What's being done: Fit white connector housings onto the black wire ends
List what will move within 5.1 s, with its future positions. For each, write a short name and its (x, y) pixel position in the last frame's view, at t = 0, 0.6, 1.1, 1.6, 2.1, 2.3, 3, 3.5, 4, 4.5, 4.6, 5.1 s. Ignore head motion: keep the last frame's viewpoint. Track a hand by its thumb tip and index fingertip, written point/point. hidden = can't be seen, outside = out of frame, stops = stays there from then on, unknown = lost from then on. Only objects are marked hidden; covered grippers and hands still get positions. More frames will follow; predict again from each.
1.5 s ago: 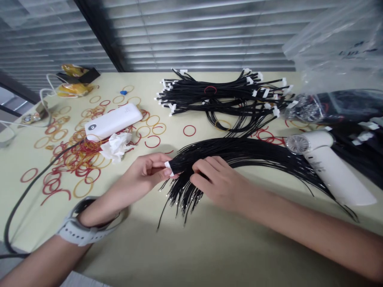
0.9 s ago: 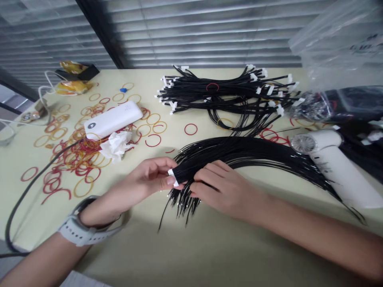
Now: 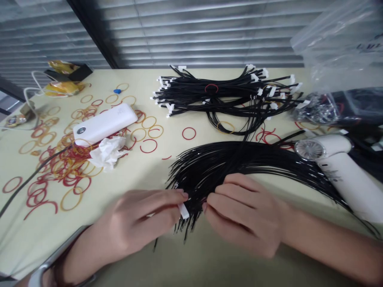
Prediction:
black wire harness with white connectors: (193, 204) (176, 178) (178, 180) (181, 184) (183, 187) (183, 189) (183, 189) (185, 190) (186, 192) (187, 195) (189, 189) (207, 164)
left hand: (172, 213)/(185, 212) (174, 183)/(173, 177) (173, 186)/(178, 176) (177, 196)/(178, 181) (180, 200)/(180, 184) (182, 203)/(182, 186) (181, 200)/(181, 183) (182, 200)/(182, 184) (186, 204)/(189, 194) (186, 207)/(185, 194) (183, 199)/(182, 186) (180, 212)/(174, 142)
right hand: (209, 214)/(214, 217) (203, 197)/(203, 201) (200, 204)/(201, 211) (196, 188)/(196, 193) (195, 193)/(195, 197) (194, 194)/(196, 199) (194, 193)/(196, 198) (196, 194)/(197, 200) (197, 193)/(196, 199) (192, 196)/(192, 204) (202, 194)/(197, 198) (206, 173)/(202, 154)

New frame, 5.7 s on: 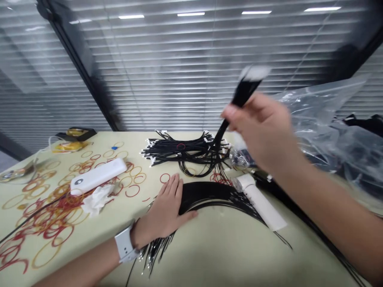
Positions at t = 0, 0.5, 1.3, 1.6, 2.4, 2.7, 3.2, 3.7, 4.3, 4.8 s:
black wire harness with white connectors: hidden hidden (164, 160) (171, 167) (162, 174) (159, 176) (161, 187) (162, 209) stops
black cable with white connectors: hidden hidden hidden hidden (161, 164) (160, 165) (167, 172) (173, 182) stops
left hand: (196, 212)/(184, 179) (192, 209)/(185, 177) (152, 163)/(155, 162) (159, 170)/(162, 171) (151, 171)/(151, 173) (145, 174)/(147, 173) (149, 188)/(151, 183) (158, 213)/(165, 210) stops

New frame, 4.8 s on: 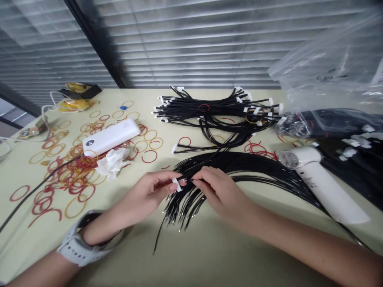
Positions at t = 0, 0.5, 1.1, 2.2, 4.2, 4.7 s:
black wire harness with white connectors: (186, 179) (185, 178) (186, 180) (192, 183) hidden hidden
left hand: (180, 185)/(186, 181) (181, 185)/(187, 181) (182, 187)/(186, 182) (177, 206)/(190, 187) unknown
right hand: (198, 180)/(192, 186) (197, 180)/(194, 183) (200, 184)/(196, 189) (203, 187)/(202, 193) outside outside

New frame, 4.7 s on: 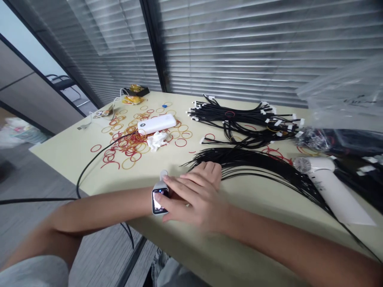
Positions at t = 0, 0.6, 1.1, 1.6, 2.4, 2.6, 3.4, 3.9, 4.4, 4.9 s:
left hand: (196, 187)/(201, 177) (201, 162)/(207, 157) (200, 159)/(207, 158) (202, 160)/(207, 157) (200, 158)/(203, 154) (200, 157)/(203, 154) (200, 159)/(203, 155) (200, 160)/(206, 158) (202, 160)/(206, 160) (203, 161)/(208, 162)
right hand: (165, 217)/(156, 199) (222, 160)/(222, 155) (213, 163)/(213, 166) (216, 161)/(211, 162) (219, 156)/(217, 159) (220, 156)/(220, 161) (220, 161)/(220, 164) (220, 161)/(219, 164) (220, 161)/(219, 164) (214, 161)/(214, 164)

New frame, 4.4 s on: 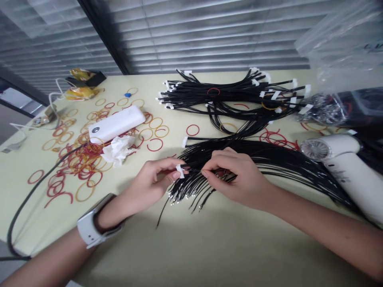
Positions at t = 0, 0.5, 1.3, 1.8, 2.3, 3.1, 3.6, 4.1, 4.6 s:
black wire harness with white connectors: (189, 167) (191, 169) (191, 175) (189, 163) (187, 157) (185, 155) (187, 159) stops
left hand: (184, 172)/(190, 170) (185, 176)/(193, 173) (185, 182)/(193, 182) (186, 171)/(190, 170) (183, 165)/(186, 163) (180, 162)/(182, 159) (179, 168)/(184, 162) stops
right hand: (209, 172)/(208, 177) (200, 172)/(201, 176) (200, 179)/(200, 183) (220, 153)/(210, 150) (220, 154)/(214, 150) (218, 157)/(211, 154) (210, 157)/(207, 157) (209, 157)/(205, 159) (212, 170)/(205, 173)

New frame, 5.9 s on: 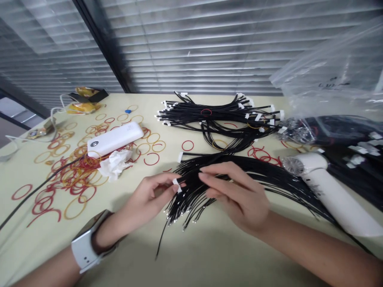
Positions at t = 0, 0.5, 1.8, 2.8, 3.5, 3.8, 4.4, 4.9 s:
left hand: (181, 186)/(186, 184) (181, 187)/(188, 182) (182, 189)/(188, 183) (176, 184)/(180, 180) stops
right hand: (210, 190)/(197, 183) (205, 186)/(191, 183) (202, 185)/(199, 190) (199, 198)/(194, 198) (198, 186)/(193, 189) (199, 180)/(195, 185) (201, 179)/(197, 182) (201, 180)/(200, 184)

